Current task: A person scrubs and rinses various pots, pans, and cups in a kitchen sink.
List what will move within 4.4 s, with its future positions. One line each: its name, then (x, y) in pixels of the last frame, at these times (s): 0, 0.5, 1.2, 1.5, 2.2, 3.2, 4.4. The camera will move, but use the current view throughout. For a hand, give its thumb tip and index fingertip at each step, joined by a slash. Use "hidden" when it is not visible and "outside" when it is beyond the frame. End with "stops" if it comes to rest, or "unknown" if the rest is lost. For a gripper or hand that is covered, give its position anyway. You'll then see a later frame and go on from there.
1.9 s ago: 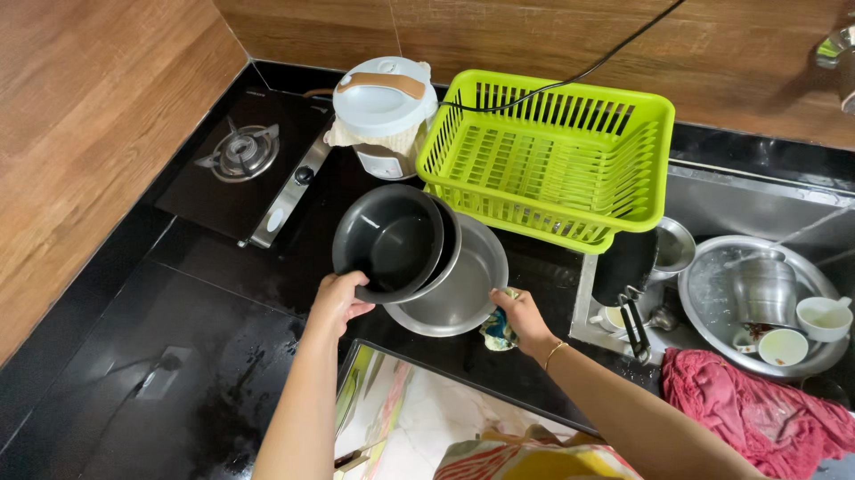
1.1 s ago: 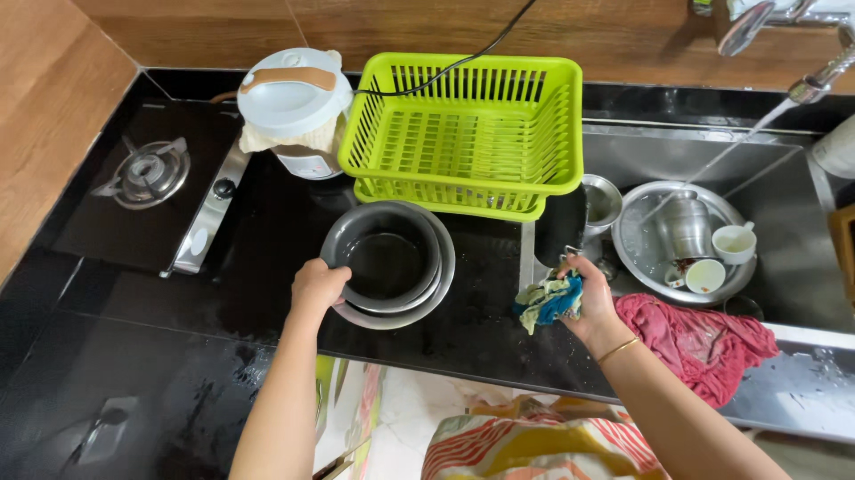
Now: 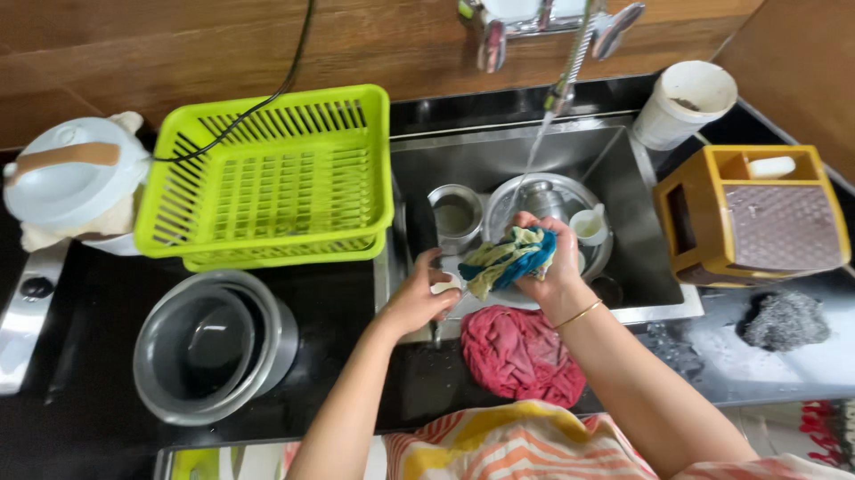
blue and yellow dish cloth: (508, 260) (570, 226) (611, 231) (615, 218) (627, 231) (508, 272) (489, 235)
shiny steel pot: (454, 216) (454, 216) (460, 206) (472, 212) (479, 204) (475, 216) (507, 262)
flat black pan: (422, 232) (457, 196) stops
small white cup: (445, 293) (445, 293) (445, 293) (445, 293) (445, 293) (486, 284) (538, 285)
left hand: (457, 296)/(438, 253) (573, 216)/(581, 207) (482, 219)/(475, 217) (487, 209)/(479, 212) (494, 211)/(490, 211) (485, 226)/(481, 223) (517, 267)/(508, 268)
right hand: (534, 224)/(522, 225) (573, 204)/(563, 202) (613, 219)/(609, 226) (618, 203)/(616, 213) (628, 214)/(627, 224) (510, 294)/(509, 295) (478, 211)/(466, 208)

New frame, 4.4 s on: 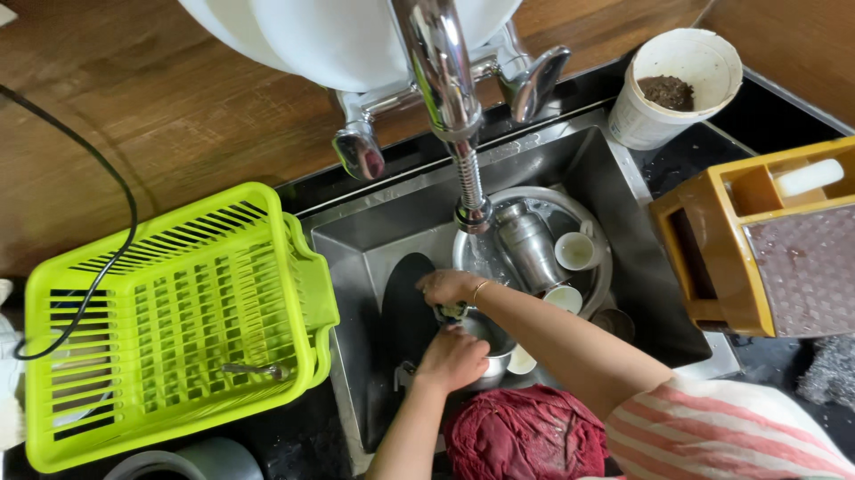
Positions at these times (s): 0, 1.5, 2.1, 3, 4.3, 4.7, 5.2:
blue and yellow dish cloth: (452, 309) (625, 263) (609, 266) hidden (425, 224) (459, 248) (453, 243)
shiny steel pot: (478, 347) (505, 285) (512, 262) (474, 266) (437, 255) (463, 252) (465, 252)
left hand: (489, 357)/(479, 358) (456, 266)/(458, 275) (468, 238)/(468, 243) (435, 237)/(450, 237) (416, 228)/(426, 222) (436, 222)/(461, 240) (450, 232)/(476, 240)
right hand: (430, 288)/(418, 276) (632, 245)/(622, 245) (622, 252)/(614, 247) (437, 198)/(451, 201) (440, 258)/(429, 230) (464, 218)/(457, 198) (462, 215)/(469, 191)

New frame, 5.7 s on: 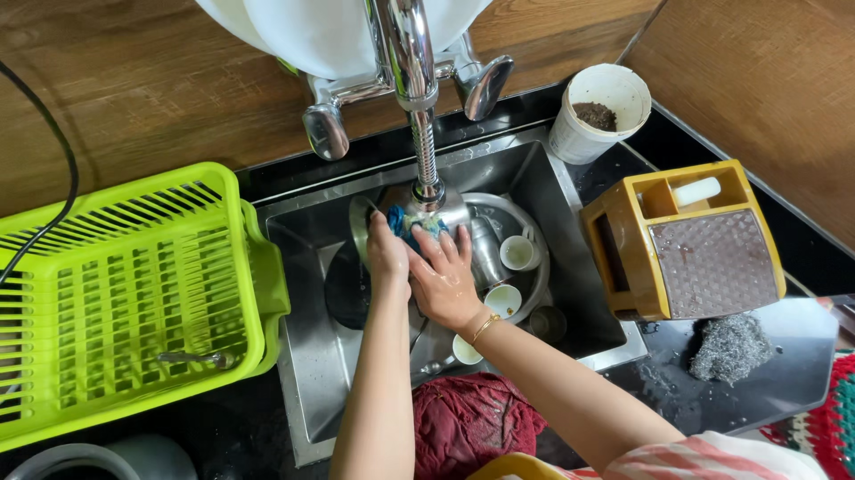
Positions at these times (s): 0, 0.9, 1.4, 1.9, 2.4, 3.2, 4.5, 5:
blue and yellow dish cloth: (412, 225) (409, 220) (459, 233) (445, 224) (431, 218) (409, 209) (465, 210) (396, 218)
shiny steel pot: (417, 227) (429, 231) (408, 250) (415, 226) (418, 228) (409, 231) (456, 244) (426, 226)
left hand: (382, 210)/(392, 216) (384, 211)/(413, 212) (362, 260)/(369, 262) (371, 229)/(390, 232) (392, 207)/(408, 203) (373, 192)/(391, 206) (405, 257)/(442, 229) (366, 201)/(385, 204)
right hand: (418, 268)/(398, 242) (420, 250)/(414, 218) (463, 189)/(444, 204) (425, 261)/(428, 217) (424, 215)/(421, 192) (413, 249)/(400, 222) (445, 182)/(459, 180) (398, 262)/(379, 235)

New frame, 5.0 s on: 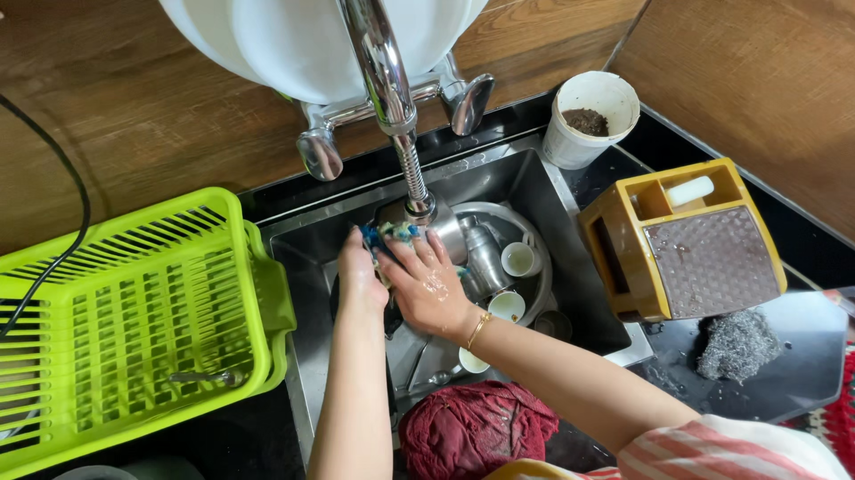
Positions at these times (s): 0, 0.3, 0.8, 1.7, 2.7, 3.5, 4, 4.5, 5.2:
blue and yellow dish cloth: (391, 236) (426, 260) (394, 231) (506, 277) (418, 246) (424, 255) (399, 271) (404, 259) (416, 236)
shiny steel pot: (422, 241) (437, 263) (413, 251) (428, 234) (419, 289) (406, 267) (430, 260) (427, 246) (431, 244)
left hand: (363, 220)/(382, 222) (395, 241)/(418, 245) (365, 233)/(394, 243) (451, 227)/(438, 237) (429, 263)/(416, 236) (384, 246)/(367, 220) (383, 258)/(368, 227) (393, 245)/(351, 227) (401, 251)/(374, 228)
right hand: (396, 279)/(375, 253) (412, 217)/(416, 210) (401, 278)/(394, 236) (516, 249)/(510, 251) (409, 249)/(418, 243) (398, 235)/(400, 251) (375, 265)/(397, 263) (393, 262)/(390, 260) (364, 247)/(380, 238)

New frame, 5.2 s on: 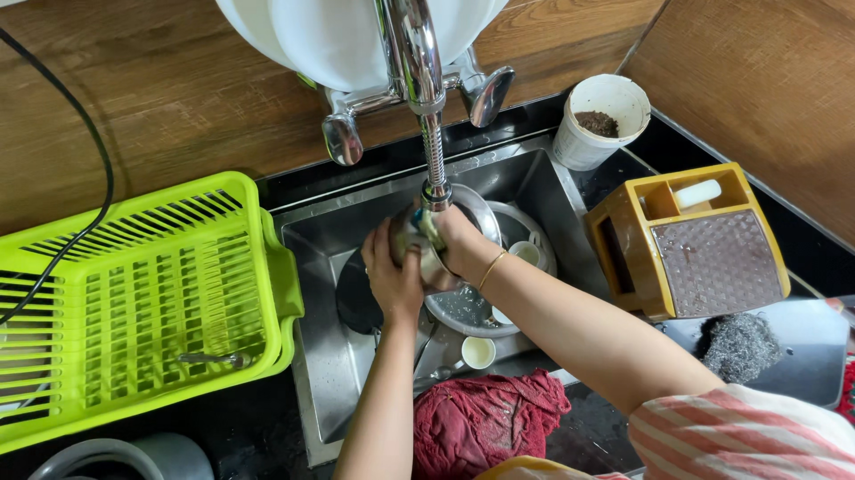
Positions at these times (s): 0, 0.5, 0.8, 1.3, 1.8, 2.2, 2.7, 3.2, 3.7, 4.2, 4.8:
blue and yellow dish cloth: (427, 229) (453, 198) (427, 269) (439, 235) (445, 225) (420, 275) (445, 226) (449, 230) (474, 243) (485, 236) (458, 227)
shiny steel pot: (442, 237) (420, 228) (452, 241) (434, 254) (441, 238) (450, 244) (448, 243) (465, 231) (447, 267) (446, 235) (445, 256)
left hand: (413, 242)/(387, 220) (422, 248)/(369, 229) (389, 229)/(378, 232) (406, 267)/(373, 250) (403, 240)/(382, 227) (392, 229)/(395, 225) (412, 248)/(389, 230) (416, 220)/(407, 203) (462, 208)/(446, 222) (467, 267)/(469, 231) (442, 262)/(435, 276)
right hand: (376, 237)/(392, 230) (392, 218)/(409, 224) (405, 261)/(408, 261) (410, 223)/(415, 226) (402, 251)/(408, 246) (401, 240)/(408, 241) (439, 173)/(435, 202) (436, 231)/(441, 237) (451, 232)/(470, 236) (482, 199)/(465, 217) (476, 197)/(448, 209)

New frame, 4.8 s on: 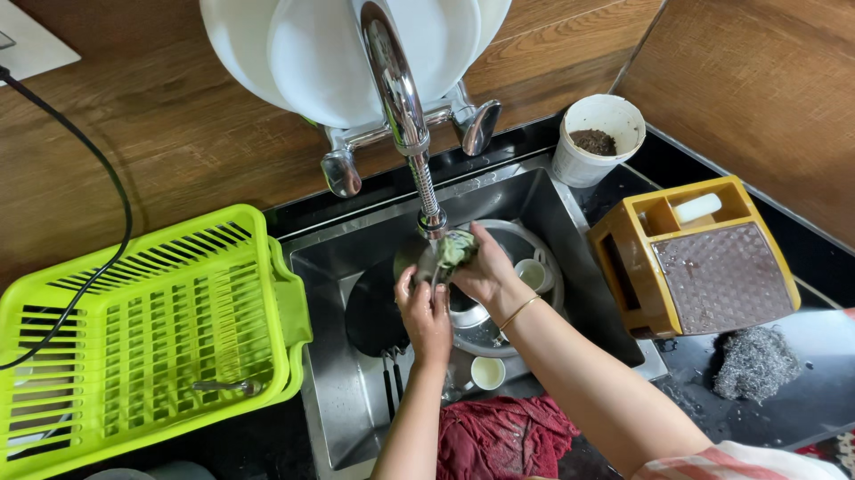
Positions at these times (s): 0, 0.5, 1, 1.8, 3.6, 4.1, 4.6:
blue and yellow dish cloth: (456, 249) (473, 247) (449, 262) (421, 279) hidden hidden (481, 268)
shiny steel pot: (444, 279) (453, 279) (454, 271) (449, 268) (432, 261) (465, 265) (465, 259)
left hand: (440, 285)/(434, 299) (415, 271)/(414, 262) (415, 267)/(414, 286) (406, 264)/(404, 287) (408, 253)/(410, 258) (443, 255)/(442, 261) (454, 228)/(450, 225)
right hand: (472, 220)/(446, 232) (452, 258)/(481, 276) (443, 293)/(445, 300) (437, 260)/(429, 257) (433, 275)/(436, 278) (420, 257)/(424, 264) (445, 315)/(462, 302)

